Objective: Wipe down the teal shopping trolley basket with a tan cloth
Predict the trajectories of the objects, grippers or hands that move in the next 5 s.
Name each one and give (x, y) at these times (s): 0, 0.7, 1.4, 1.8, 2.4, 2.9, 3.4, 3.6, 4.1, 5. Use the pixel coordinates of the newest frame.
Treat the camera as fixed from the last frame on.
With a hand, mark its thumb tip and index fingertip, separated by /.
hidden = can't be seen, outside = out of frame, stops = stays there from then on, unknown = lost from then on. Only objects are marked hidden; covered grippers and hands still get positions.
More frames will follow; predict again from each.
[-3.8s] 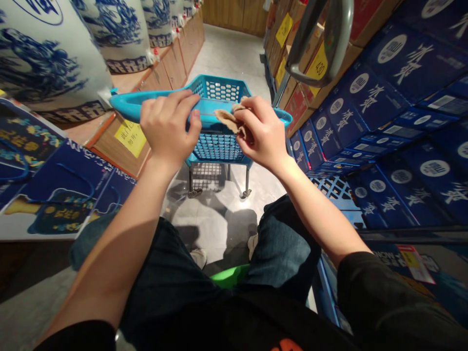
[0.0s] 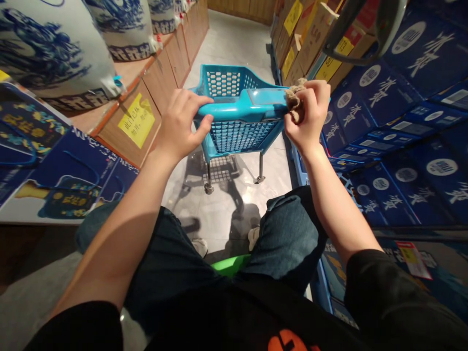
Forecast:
tan cloth: (295, 99) (274, 98) (253, 98) (230, 97) (236, 96) (264, 97) (273, 100) stops
right hand: (279, 110)/(281, 103) (256, 115)/(260, 106) (237, 115)/(233, 106) (218, 115)/(218, 117) (231, 116)/(225, 116) (253, 121)/(254, 107) (259, 122)/(259, 99) (261, 121)/(263, 98) stops

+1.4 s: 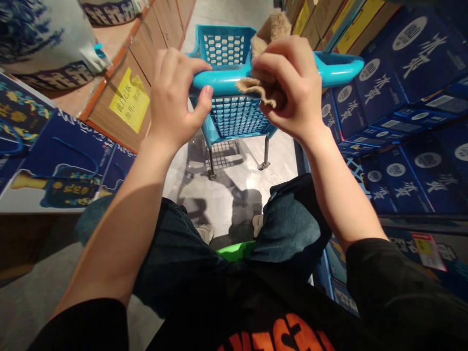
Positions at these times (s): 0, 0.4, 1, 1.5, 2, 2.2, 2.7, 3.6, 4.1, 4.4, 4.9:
tan cloth: (266, 64) (236, 64) (243, 62) (280, 63) (291, 68) (291, 67) (293, 65) (290, 66) (264, 61) (288, 66) (289, 66)
right hand: (245, 89)/(239, 77) (221, 88)/(220, 93) (237, 91)/(229, 91) (264, 98)/(266, 78) (271, 99)/(272, 67) (273, 98)/(277, 65) (272, 96)/(276, 69) (274, 94)/(273, 68) (253, 102)/(243, 81) (275, 87)/(270, 66) (274, 84)/(270, 67)

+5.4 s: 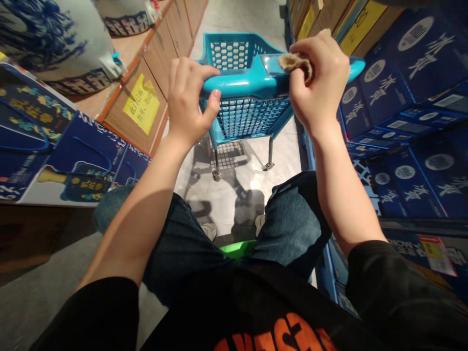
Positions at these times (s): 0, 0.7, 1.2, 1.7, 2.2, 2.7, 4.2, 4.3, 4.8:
tan cloth: (298, 64) (284, 62) (283, 62) (285, 67) (296, 59) (314, 54) (298, 58) stops
right hand: (290, 77)/(282, 66) (278, 90)/(270, 83) (275, 90)/(266, 81) (277, 88)/(268, 78) (291, 77)/(283, 64) (309, 66)/(303, 56) (293, 66)/(287, 62) stops

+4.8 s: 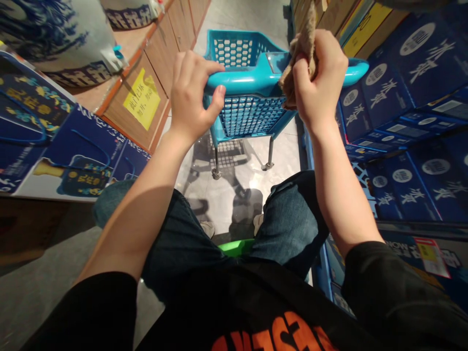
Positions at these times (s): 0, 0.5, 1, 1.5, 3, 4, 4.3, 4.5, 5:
teal shopping trolley: (246, 95) (246, 94) (245, 95) (243, 92) (248, 76) (240, 72) (240, 72) (242, 76) (239, 81)
tan cloth: (301, 59) (294, 60) (280, 62) (278, 67) (224, 66) (219, 71) (198, 58) (225, 67) (217, 69)
left hand: (222, 92)/(222, 73) (221, 91)/(222, 74) (221, 89)/(216, 73) (219, 92)/(219, 74) (223, 84)/(229, 53) (211, 56)/(217, 55) (203, 49)/(210, 52) (228, 66)/(231, 59) (221, 68)/(225, 63)
right hand: (295, 63)/(288, 62) (289, 67)/(287, 64) (275, 81)/(267, 71) (265, 89)/(259, 70) (244, 199)/(237, 181) (215, 247)/(211, 246) (259, 134)/(243, 120) (266, 48)/(259, 50) (254, 48)/(257, 61)

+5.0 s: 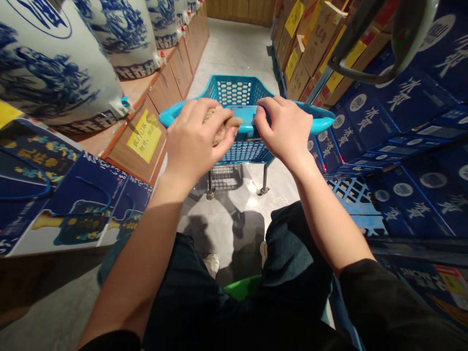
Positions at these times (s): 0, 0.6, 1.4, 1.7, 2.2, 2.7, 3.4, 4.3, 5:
teal shopping trolley: (240, 130) (237, 130) (236, 133) (232, 132) (233, 132) (234, 132) (230, 123) (230, 126) (230, 127)
tan cloth: (221, 126) (197, 117) (203, 121) (184, 111) (186, 113) (189, 107) (198, 101) (193, 107) (203, 102)
left hand: (225, 126)/(228, 119) (202, 119)/(199, 107) (199, 118)/(202, 113) (192, 110)/(189, 104) (190, 115)/(191, 107) (189, 104)/(190, 103) (202, 94)/(200, 91) (194, 109)/(194, 104) (203, 98)/(200, 94)
right hand: (252, 106)/(255, 112) (258, 108)/(255, 106) (259, 106)/(254, 107) (258, 106)/(254, 106) (260, 107)/(251, 106) (258, 101)/(252, 105) (239, 85)/(236, 91) (252, 88)/(246, 91) (250, 86)/(240, 89)

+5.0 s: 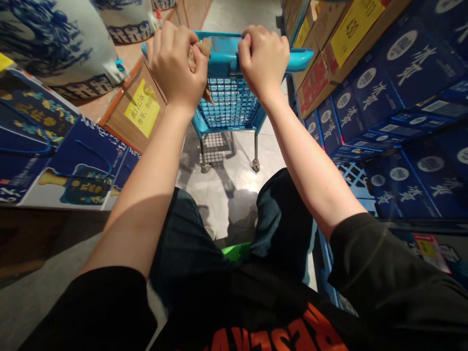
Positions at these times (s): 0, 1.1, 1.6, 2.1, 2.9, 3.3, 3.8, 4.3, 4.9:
teal shopping trolley: (227, 90) (235, 95) (230, 95) (228, 92) (222, 91) stops
tan cloth: (199, 59) (238, 57) (225, 52) (202, 52) (186, 59) (165, 54) (183, 58) (182, 57) (199, 59)
left hand: (199, 53)/(196, 48) (238, 65)/(240, 56) (229, 71)/(234, 55) (201, 73)/(195, 39) (182, 73)/(185, 56) (164, 67)/(165, 50) (180, 73)/(182, 57) (178, 70)/(180, 53) (200, 79)/(207, 59)
right hand: (248, 39)/(239, 46) (264, 36)/(248, 56) (265, 35)/(258, 55) (267, 35)/(258, 56) (266, 40)/(256, 65) (264, 42)/(251, 66) (263, 43)/(246, 67) stops

